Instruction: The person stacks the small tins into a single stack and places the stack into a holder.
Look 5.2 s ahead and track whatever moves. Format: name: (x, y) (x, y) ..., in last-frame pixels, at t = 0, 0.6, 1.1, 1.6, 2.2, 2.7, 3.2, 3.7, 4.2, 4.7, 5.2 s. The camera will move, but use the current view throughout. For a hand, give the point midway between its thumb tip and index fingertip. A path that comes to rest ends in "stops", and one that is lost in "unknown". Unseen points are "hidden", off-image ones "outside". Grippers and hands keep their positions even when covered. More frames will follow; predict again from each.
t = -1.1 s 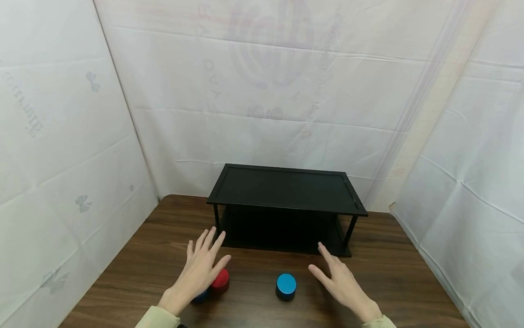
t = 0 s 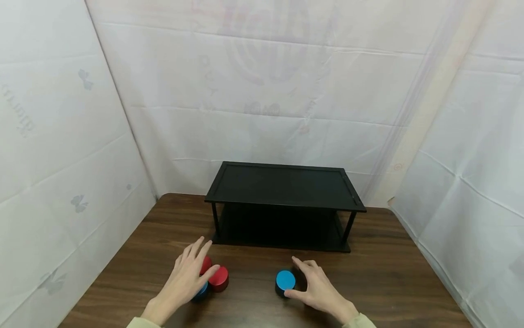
blue round tin: (200, 292) (200, 292) (200, 292) (200, 292) (200, 292) (200, 288) (200, 287) (200, 287) (201, 286) (204, 285) (208, 284)
left hand: (209, 253) (208, 261) (207, 268) (203, 277) (196, 277) (192, 287) (191, 292) (192, 291) (193, 290) (197, 289) (200, 287)

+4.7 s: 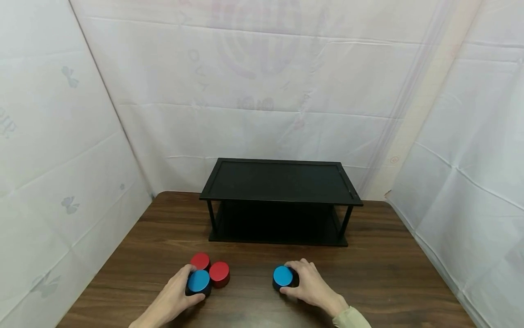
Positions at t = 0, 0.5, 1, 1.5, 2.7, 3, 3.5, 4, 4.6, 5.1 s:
blue round tin: (199, 283) (202, 281) (205, 278) (208, 275) (222, 268) (225, 265) (230, 264) (235, 262) (240, 259) (242, 260)
left hand: (193, 286) (197, 284) (201, 281) (205, 278) (219, 269) (221, 267) (226, 264) (231, 263) (235, 261) (238, 261)

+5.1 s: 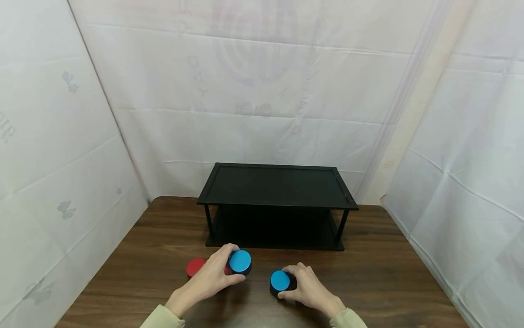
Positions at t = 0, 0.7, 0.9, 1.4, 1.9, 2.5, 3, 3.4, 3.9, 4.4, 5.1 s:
blue round tin: (240, 263) (243, 263) (246, 264) (251, 264) (256, 265) (261, 266) (267, 268) (269, 269) (273, 269) (276, 271) (278, 273)
left hand: (236, 265) (240, 265) (243, 266) (248, 266) (253, 267) (258, 268) (264, 270) (267, 270) (270, 272) (273, 275) (275, 276)

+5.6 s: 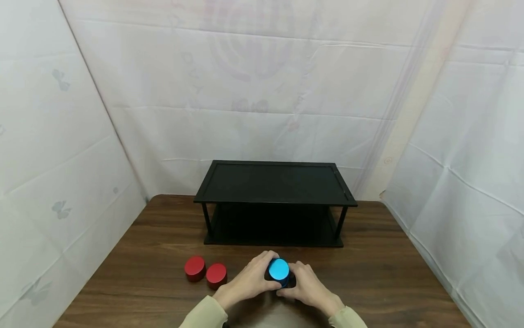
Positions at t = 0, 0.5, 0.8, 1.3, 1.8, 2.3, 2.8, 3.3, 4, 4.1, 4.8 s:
left hand: (276, 274) (276, 276) (276, 276) (276, 274) (275, 274) (265, 269) (220, 260) (190, 268) (183, 272) (182, 273) (189, 273)

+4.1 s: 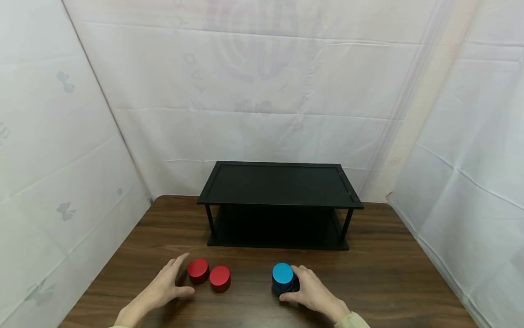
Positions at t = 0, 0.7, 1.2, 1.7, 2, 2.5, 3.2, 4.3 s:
red round tin: (198, 271) (199, 270) (199, 269) (198, 267) (197, 265) (200, 260) (209, 253) (225, 251)
left hand: (185, 274) (192, 274) (195, 271) (193, 268) (192, 266) (195, 261) (204, 254) (221, 254)

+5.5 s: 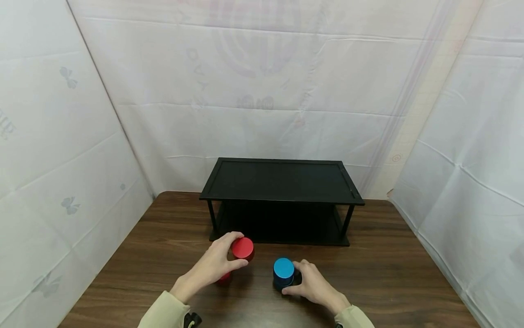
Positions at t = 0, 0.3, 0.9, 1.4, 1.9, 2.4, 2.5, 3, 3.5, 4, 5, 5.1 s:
red round tin: (242, 250) (246, 249) (253, 250) (258, 249) (262, 249) (266, 250) (267, 251) (273, 253) (279, 256) (282, 258) (285, 262) (285, 262)
left hand: (239, 251) (243, 251) (249, 251) (254, 250) (259, 251) (264, 252) (264, 252) (269, 254) (276, 257) (279, 260) (282, 265) (283, 266)

